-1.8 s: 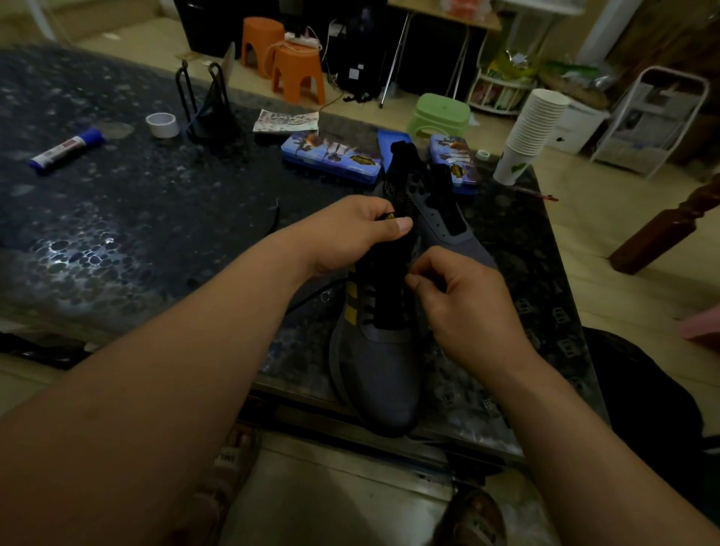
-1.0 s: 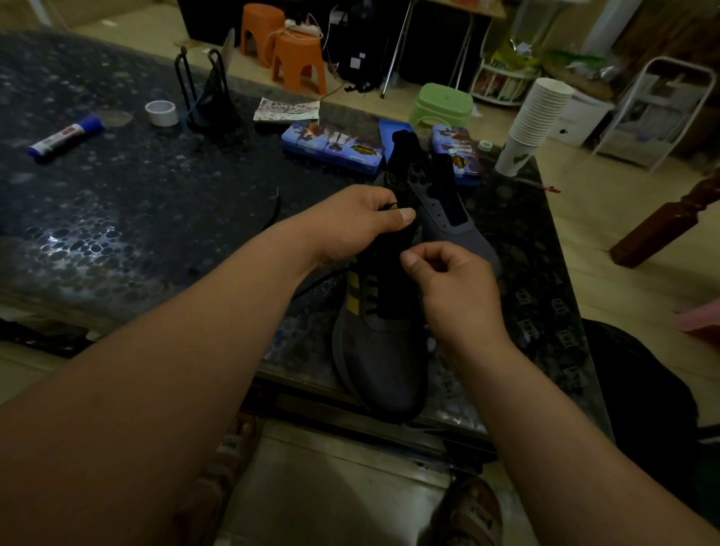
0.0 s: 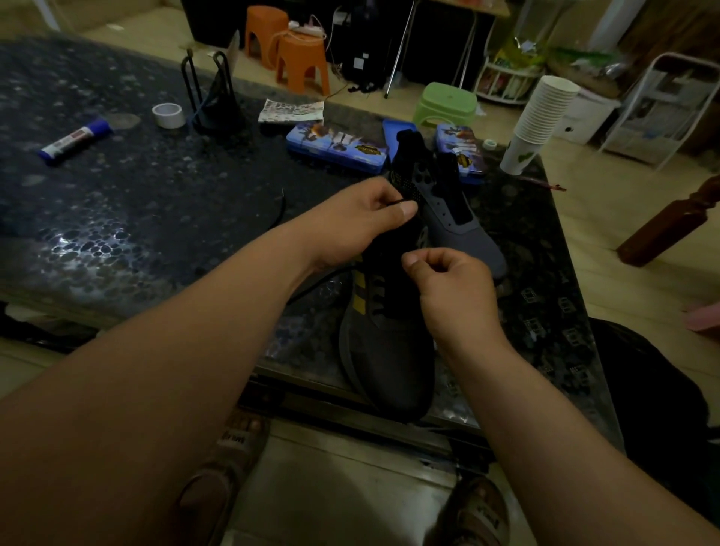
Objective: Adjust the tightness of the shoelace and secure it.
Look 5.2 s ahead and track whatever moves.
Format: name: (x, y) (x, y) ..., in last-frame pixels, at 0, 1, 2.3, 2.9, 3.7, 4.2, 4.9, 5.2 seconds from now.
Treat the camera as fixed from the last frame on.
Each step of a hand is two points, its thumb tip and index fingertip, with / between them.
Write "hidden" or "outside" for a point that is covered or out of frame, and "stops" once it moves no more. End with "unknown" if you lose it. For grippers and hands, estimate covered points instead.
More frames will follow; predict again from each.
black shoelace: (394, 270) (386, 266) (382, 266) (376, 265) (366, 258) (367, 273) (374, 271) (362, 255)
left hand: (410, 209)/(404, 215) (364, 224)/(360, 233) (362, 240)/(359, 257) (359, 240)/(361, 255) (306, 214)/(309, 209) (362, 257)/(351, 273) (370, 258)/(357, 273) (292, 226)/(291, 242)
right hand: (409, 254)/(403, 262) (427, 232)/(414, 220) (404, 219)/(399, 226) (380, 247)/(378, 251) (395, 263)/(407, 258) (374, 319)/(430, 300) stops

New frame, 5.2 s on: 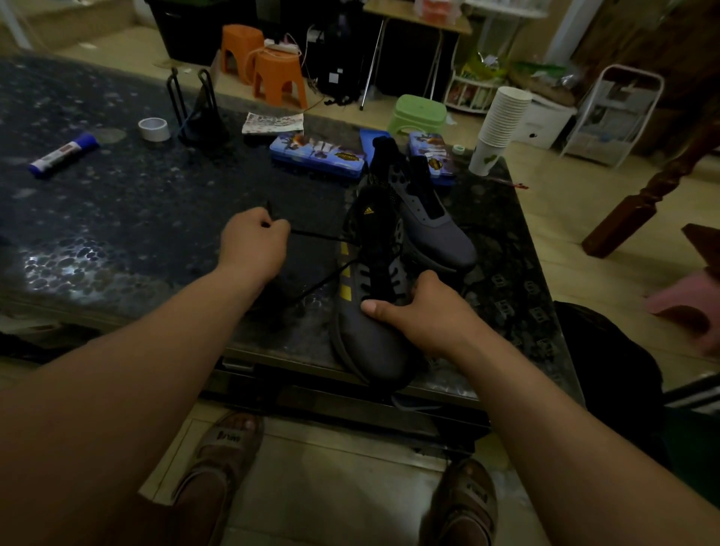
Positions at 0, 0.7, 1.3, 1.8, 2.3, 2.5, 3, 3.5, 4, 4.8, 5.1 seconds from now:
grey sneaker with yellow stripes: (372, 283) (372, 282) (373, 281) (374, 286) (374, 286) (374, 286) (374, 286) (374, 286) (374, 286) (375, 289) (356, 293)
black shoelace: (347, 248) (351, 252) (348, 254) (335, 266) (350, 275) (355, 277) (403, 263) (387, 271) (378, 262) (371, 258) (357, 257)
left hand: (282, 224)/(281, 238) (341, 243)/(332, 249) (325, 246)/(314, 231) (350, 237)/(369, 232) (352, 251)/(374, 202) (364, 238)/(377, 205) (402, 247)/(404, 227) (354, 252)/(356, 234) (380, 258)/(377, 266) (364, 247)/(360, 264) (344, 244)/(343, 261)
right hand: (364, 302)/(409, 286) (364, 302)/(408, 287) (366, 297)/(411, 287) (346, 266)/(340, 265) (360, 270)/(353, 279) (366, 263)/(362, 270) (398, 246)/(396, 247) (405, 261)/(398, 266) (383, 249)/(380, 254) (385, 219)/(405, 235) (371, 217)/(385, 234)

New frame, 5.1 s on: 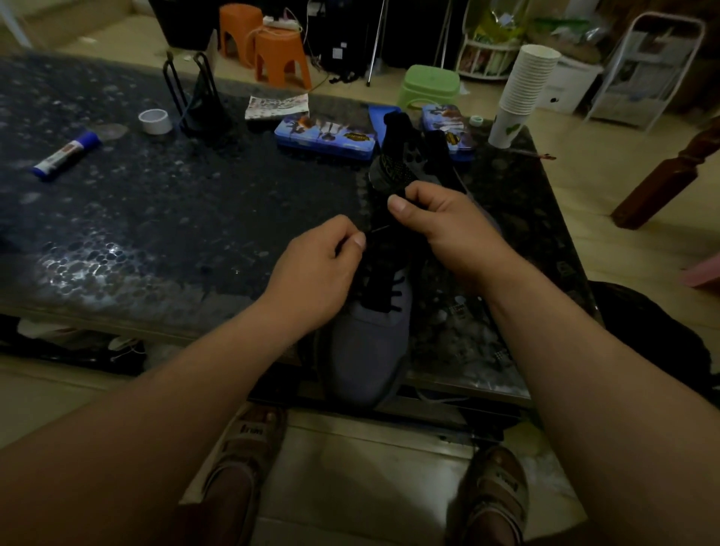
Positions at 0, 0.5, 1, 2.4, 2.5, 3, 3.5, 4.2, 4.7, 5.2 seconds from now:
black shoelace: (375, 248) (376, 257) (378, 261) (383, 264) (386, 265) (380, 265) (381, 264) (381, 265) (395, 266) (391, 255)
left hand: (359, 235)/(359, 253) (355, 247)/(362, 257) (366, 255)/(365, 268) (374, 246)/(365, 258) (377, 250)/(372, 261) (365, 254)/(364, 260) (365, 254)/(371, 259) (369, 255)/(370, 257) (378, 259)/(378, 263) (349, 255)/(350, 254)
right hand: (388, 204)/(403, 221) (397, 208)/(410, 223) (396, 208)/(404, 223) (392, 210)/(404, 225) (391, 210)/(405, 225) (390, 208)/(399, 224) (388, 210)/(398, 225) (390, 208)/(401, 225) (419, 256)/(430, 274) (478, 231)/(469, 230)

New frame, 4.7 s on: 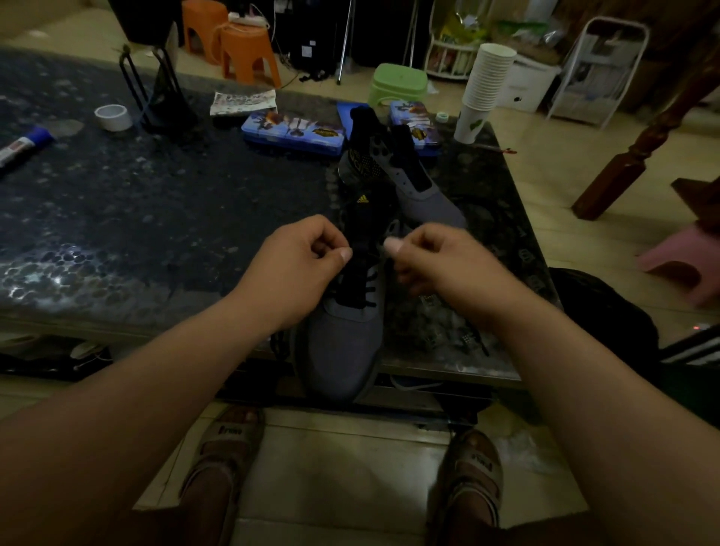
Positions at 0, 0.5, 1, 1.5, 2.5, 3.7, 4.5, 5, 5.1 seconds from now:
black shoelace: (362, 254) (359, 244) (362, 247) (361, 250) (388, 240) (382, 220) (369, 236) (380, 242) (382, 242)
left hand: (346, 249)/(346, 252) (317, 245)/(318, 244) (322, 228)/(326, 225) (324, 231)/(329, 229) (373, 259)/(348, 218) (378, 200)/(380, 212) (356, 230)/(362, 243) (374, 229)/(377, 237) (374, 230)/(376, 237)
right hand: (385, 244)/(397, 262) (441, 218)/(431, 218) (417, 227)/(418, 241) (390, 251)/(407, 274) (416, 203)/(405, 239) (403, 189)/(392, 185) (401, 211)/(396, 207) (407, 235)/(400, 216) (407, 235)/(400, 216)

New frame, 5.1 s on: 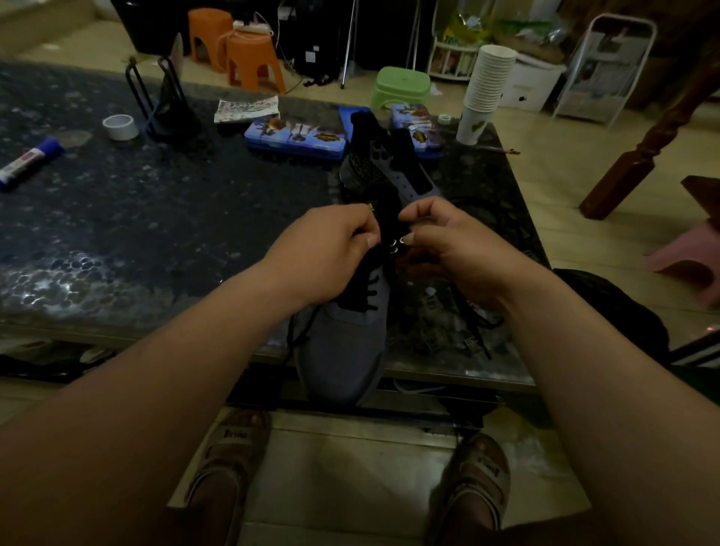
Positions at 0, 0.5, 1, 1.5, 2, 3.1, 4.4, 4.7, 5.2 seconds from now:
grey sneaker with yellow stripes: (354, 287) (354, 287) (351, 288) (351, 286) (353, 285) (386, 296) (387, 288) (387, 288) (379, 285)
black shoelace: (381, 247) (385, 248) (382, 255) (371, 252) (370, 249) (385, 257) (441, 242) (393, 253) (383, 242)
left hand: (373, 234)/(375, 241) (377, 237)/(378, 246) (380, 234)/(383, 239) (353, 211)/(360, 213) (342, 234)/(345, 213) (356, 250)/(346, 263) (450, 237)/(428, 230) (349, 212)/(340, 215) (363, 237)/(359, 243)
right hand: (406, 239)/(399, 220) (402, 238)/(398, 219) (396, 245)/(396, 255) (393, 254)/(397, 274) (425, 239)/(431, 250) (433, 230)/(428, 244) (462, 175)/(433, 202) (503, 155)/(490, 161) (396, 215)/(392, 219)

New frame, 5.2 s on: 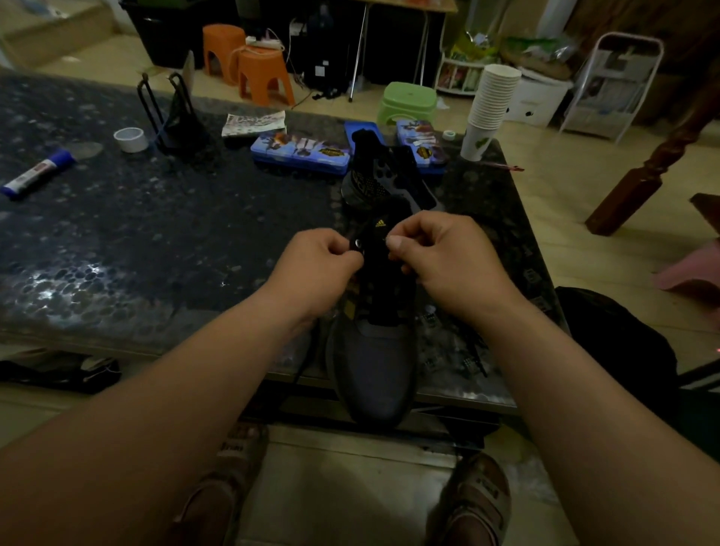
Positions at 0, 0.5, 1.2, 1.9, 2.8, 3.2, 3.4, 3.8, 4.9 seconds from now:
black shoelace: (381, 261) (372, 264) (364, 265) (367, 262) (346, 265) (348, 258) (346, 259) (350, 261) (389, 293)
left hand: (362, 254)/(358, 260) (352, 259)/(353, 254) (348, 249)/(356, 253) (357, 249)/(356, 257) (283, 214)/(280, 224) (303, 230)/(293, 243) (286, 220)/(284, 217) (273, 230)/(261, 238) (334, 253)/(319, 222)
right hand: (395, 235)/(390, 239) (385, 233)/(384, 242) (375, 235)/(374, 238) (377, 243)/(376, 235) (416, 220)/(413, 213) (419, 215)/(412, 208) (419, 217)/(412, 207) (386, 279)/(419, 292) (429, 284)/(420, 296)

